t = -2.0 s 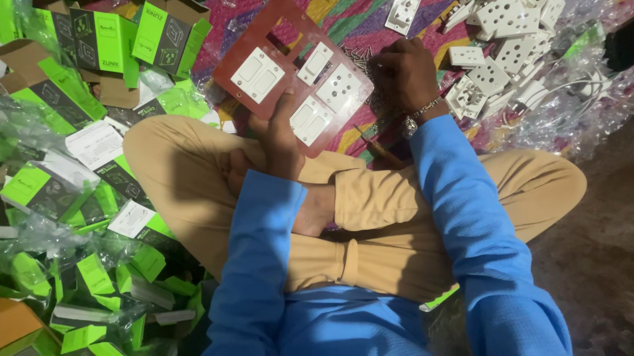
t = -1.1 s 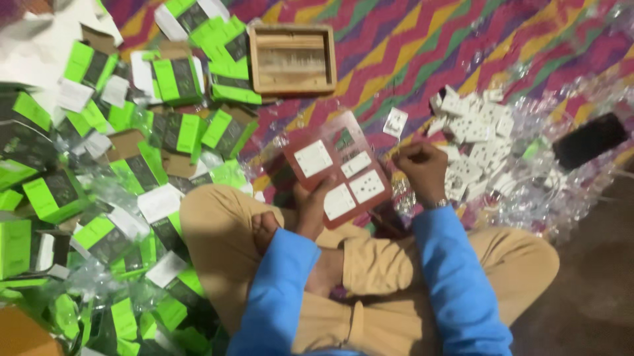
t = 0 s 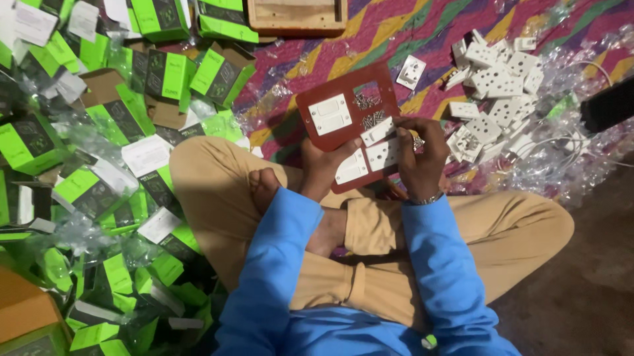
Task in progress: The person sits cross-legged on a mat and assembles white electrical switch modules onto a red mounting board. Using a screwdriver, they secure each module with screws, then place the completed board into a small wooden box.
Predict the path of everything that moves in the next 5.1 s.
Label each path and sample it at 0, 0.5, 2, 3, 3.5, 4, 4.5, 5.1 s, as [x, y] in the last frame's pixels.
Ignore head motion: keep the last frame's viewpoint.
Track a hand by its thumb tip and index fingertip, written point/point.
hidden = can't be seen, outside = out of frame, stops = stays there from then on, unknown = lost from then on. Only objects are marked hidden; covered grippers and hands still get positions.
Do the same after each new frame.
red mounting board with white switches: [351, 127] [356, 128] [358, 131] [366, 136] [366, 131] [362, 128] [375, 130] [375, 132]
small metal screw: [393, 122] [393, 128] [374, 145] [379, 150] [375, 150] [372, 149] stops
left hand: [356, 142]/[350, 128] [362, 142]/[354, 129] [364, 145]/[358, 134] [367, 150]/[361, 141] [364, 151]/[352, 147] [362, 150]/[352, 139] [366, 155]/[355, 150] [368, 157]/[359, 149]
right hand: [403, 128]/[404, 126] [398, 133]/[403, 132] [375, 156]/[376, 148] [386, 154]/[386, 150] [373, 152]/[379, 156] [381, 149]/[385, 149] [378, 150]/[382, 159] [379, 147]/[383, 158]

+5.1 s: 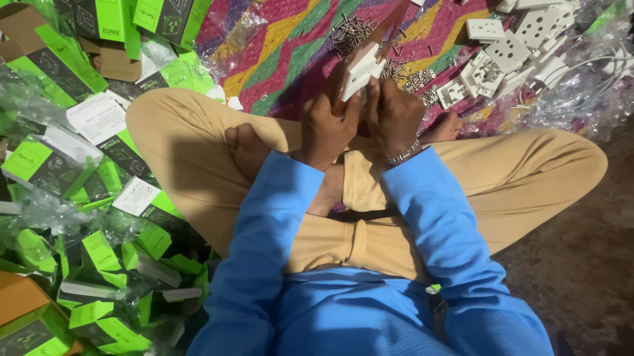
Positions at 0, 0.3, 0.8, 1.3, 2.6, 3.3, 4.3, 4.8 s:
red mounting board with white switches: [367, 59] [361, 56] [361, 56] [367, 55] [384, 57] [376, 57] [335, 53] [333, 60]
screwdriver: hidden hidden hidden hidden hidden hidden [391, 121] [426, 82]
left hand: [358, 92]/[348, 83] [357, 88]/[345, 91] [357, 88]/[346, 83] [357, 91]/[346, 88] [365, 96]/[354, 69] [362, 91]/[350, 63] [339, 74]/[320, 58] [334, 72]/[323, 60]
right hand: [371, 79]/[377, 93] [371, 88]/[379, 86] [371, 85]/[378, 82] [371, 81]/[383, 95] [385, 77]/[372, 95] [381, 80]/[372, 93] [391, 129]/[399, 117] [423, 96]/[425, 76]

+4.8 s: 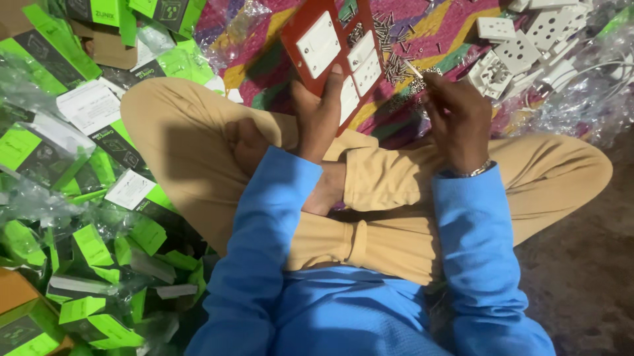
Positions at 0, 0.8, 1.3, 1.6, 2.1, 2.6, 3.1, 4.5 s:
red mounting board with white switches: [334, 57] [348, 58] [353, 57] [357, 57] [368, 59] [372, 60] stops
screwdriver: [428, 84] [398, 92] [399, 94] [399, 94] [399, 102] [401, 101] [404, 102] [405, 104]
left hand: [336, 70]/[323, 57] [349, 77]/[335, 55] [351, 80]/[336, 53] [353, 80]/[339, 56] [358, 87]/[349, 60] [359, 87]/[349, 59] [361, 90]/[354, 66] [362, 92]/[354, 60]
right hand: [424, 98]/[427, 77] [405, 102]/[399, 92] [403, 106]/[399, 91] [403, 106]/[398, 90] [402, 111]/[402, 94] [400, 108]/[409, 101] [399, 109]/[414, 104] [397, 111]/[416, 100]

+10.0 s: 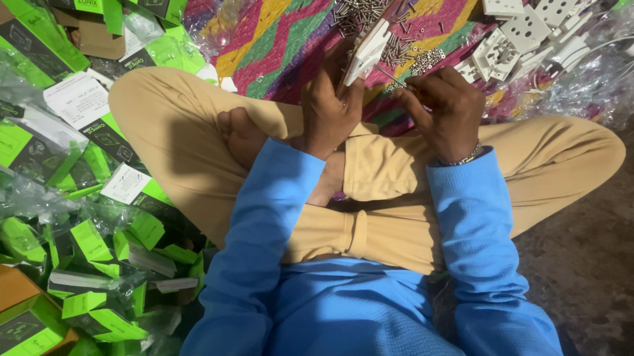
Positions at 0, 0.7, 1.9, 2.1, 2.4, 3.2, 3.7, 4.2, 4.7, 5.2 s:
left hand: [359, 76]/[345, 40] [358, 76]/[345, 40] [366, 76]/[344, 65] [366, 76]/[346, 58] [360, 74]/[344, 53] [361, 76]/[351, 46] stops

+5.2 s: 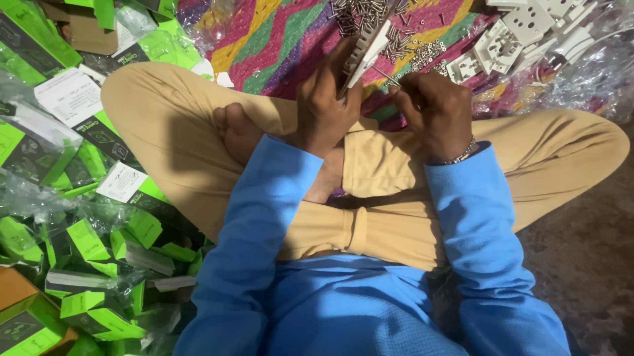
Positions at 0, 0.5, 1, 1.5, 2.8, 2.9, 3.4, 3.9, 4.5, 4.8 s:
red mounting board with white switches: [369, 47] [363, 44] [366, 48] [374, 55] [366, 49] [356, 45] [359, 32] [390, 33] [341, 22] [350, 19]
screwdriver: [401, 87] [398, 84] [401, 88] [409, 94] [409, 100] [418, 94] [433, 107] stops
left hand: [356, 69]/[350, 38] [355, 71]/[343, 36] [358, 77]/[347, 45] [363, 81]/[352, 47] [357, 73]/[340, 61] [354, 61]/[342, 53] [328, 46]/[324, 28] [395, 131]/[378, 33] [333, 67]/[338, 44] [333, 63]/[338, 40]
right hand: [395, 87]/[404, 84] [394, 88]/[399, 83] [399, 89]/[402, 88] [406, 86]/[396, 102] [405, 86]/[397, 99] [407, 83]/[399, 101] [446, 52]/[448, 32] [415, 53]/[392, 51] [406, 68]/[411, 64] [408, 65]/[409, 63]

